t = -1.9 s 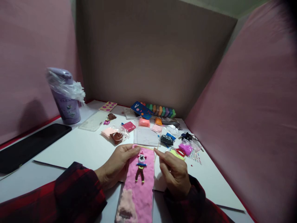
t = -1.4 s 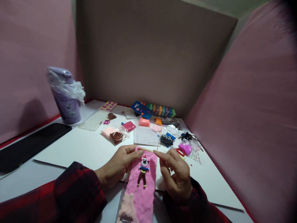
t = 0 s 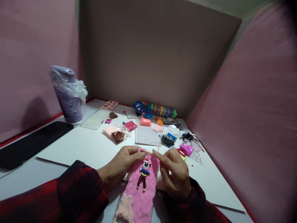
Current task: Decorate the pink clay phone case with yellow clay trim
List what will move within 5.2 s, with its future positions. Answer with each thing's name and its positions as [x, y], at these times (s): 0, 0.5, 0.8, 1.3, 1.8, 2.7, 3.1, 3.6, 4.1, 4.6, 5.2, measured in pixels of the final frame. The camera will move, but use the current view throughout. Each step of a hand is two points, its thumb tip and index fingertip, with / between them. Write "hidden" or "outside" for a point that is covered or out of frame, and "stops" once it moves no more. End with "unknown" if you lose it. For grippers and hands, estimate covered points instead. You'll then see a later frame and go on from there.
left hand: [150, 153]/[154, 154] [149, 152]/[154, 153] [149, 152]/[154, 153] [149, 152]/[153, 153] [150, 153]/[157, 154] [150, 153]/[156, 154] [150, 153]/[154, 154] [151, 157]/[153, 162] [151, 155]/[154, 158] [151, 156]/[151, 162] [151, 155]/[153, 159]
right hand: [162, 162]/[154, 150] [164, 161]/[155, 151] [159, 163]/[150, 153] [161, 162]/[152, 152] [160, 163]/[151, 155] [159, 164]/[152, 157] [164, 159]/[158, 150] [156, 158]/[155, 163] [158, 158]/[156, 158] [159, 164]/[151, 153] [158, 164]/[152, 153]

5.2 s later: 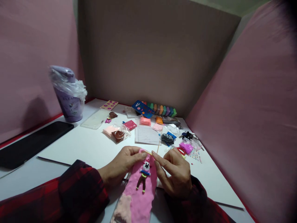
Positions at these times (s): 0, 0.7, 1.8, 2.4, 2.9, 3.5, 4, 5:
pink clay-covered phone case: [139, 187] [140, 187] hidden [144, 189] stops
right hand: [158, 162]/[152, 151] [156, 162]/[149, 153] [158, 163]/[152, 152] [156, 164]/[150, 154] [157, 163]/[150, 153] [160, 162]/[153, 153] [158, 162]/[152, 154] [161, 156]/[157, 153]

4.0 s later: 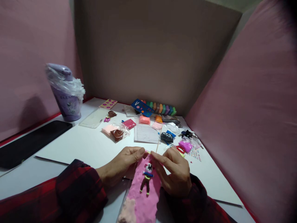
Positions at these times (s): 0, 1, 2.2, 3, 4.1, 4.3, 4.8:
right hand: [157, 160]/[151, 153] [160, 155]/[156, 152] [156, 154]/[157, 161] [153, 155]/[154, 162] [157, 155]/[158, 162] [157, 156]/[157, 162] [160, 155]/[156, 158]

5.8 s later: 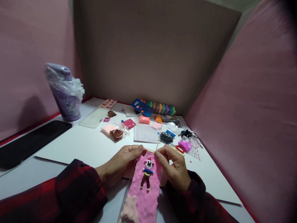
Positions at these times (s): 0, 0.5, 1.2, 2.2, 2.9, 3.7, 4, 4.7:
pink clay-covered phone case: [143, 186] [143, 186] [143, 186] [144, 186] [144, 182] [148, 175] [152, 169] [150, 163]
left hand: [147, 146]/[157, 154] [147, 146]/[154, 158] [146, 146]/[155, 155] [147, 146]/[157, 153] [143, 143]/[155, 146] [143, 140]/[154, 141] [147, 144]/[156, 145] [145, 142]/[149, 147]
right hand: [157, 152]/[157, 160] [155, 153]/[156, 160] [157, 151]/[158, 159] [159, 148]/[158, 157] [161, 144]/[163, 158] [159, 143]/[162, 155] [163, 139]/[162, 150] [161, 141]/[162, 152]

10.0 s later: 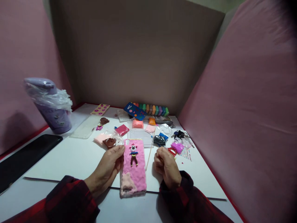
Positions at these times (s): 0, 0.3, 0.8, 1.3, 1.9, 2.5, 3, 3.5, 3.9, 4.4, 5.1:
pink clay-covered phone case: [134, 166] [133, 166] [134, 166] [131, 168] [139, 155] stops
small lump of yellow clay: hidden hidden hidden hidden hidden [153, 172] [152, 172] [152, 172] [149, 177] [146, 184] [145, 188]
left hand: [128, 148]/[128, 151] [128, 148]/[127, 152] [128, 148]/[130, 150] [129, 149]/[128, 143] [140, 164]/[145, 164] [146, 172]/[154, 176] [145, 165]/[148, 171] [146, 166]/[149, 172] [148, 176]/[154, 179] [153, 181]/[150, 177] [158, 198]/[155, 179]
right hand: [157, 149]/[160, 157] [157, 148]/[155, 156] [160, 145]/[157, 156] [160, 145]/[151, 153] [155, 154]/[141, 168] [155, 152]/[139, 163] [156, 152]/[140, 162] [156, 152]/[138, 161] [149, 157]/[135, 168] [148, 158]/[138, 177] [148, 159]/[132, 170]

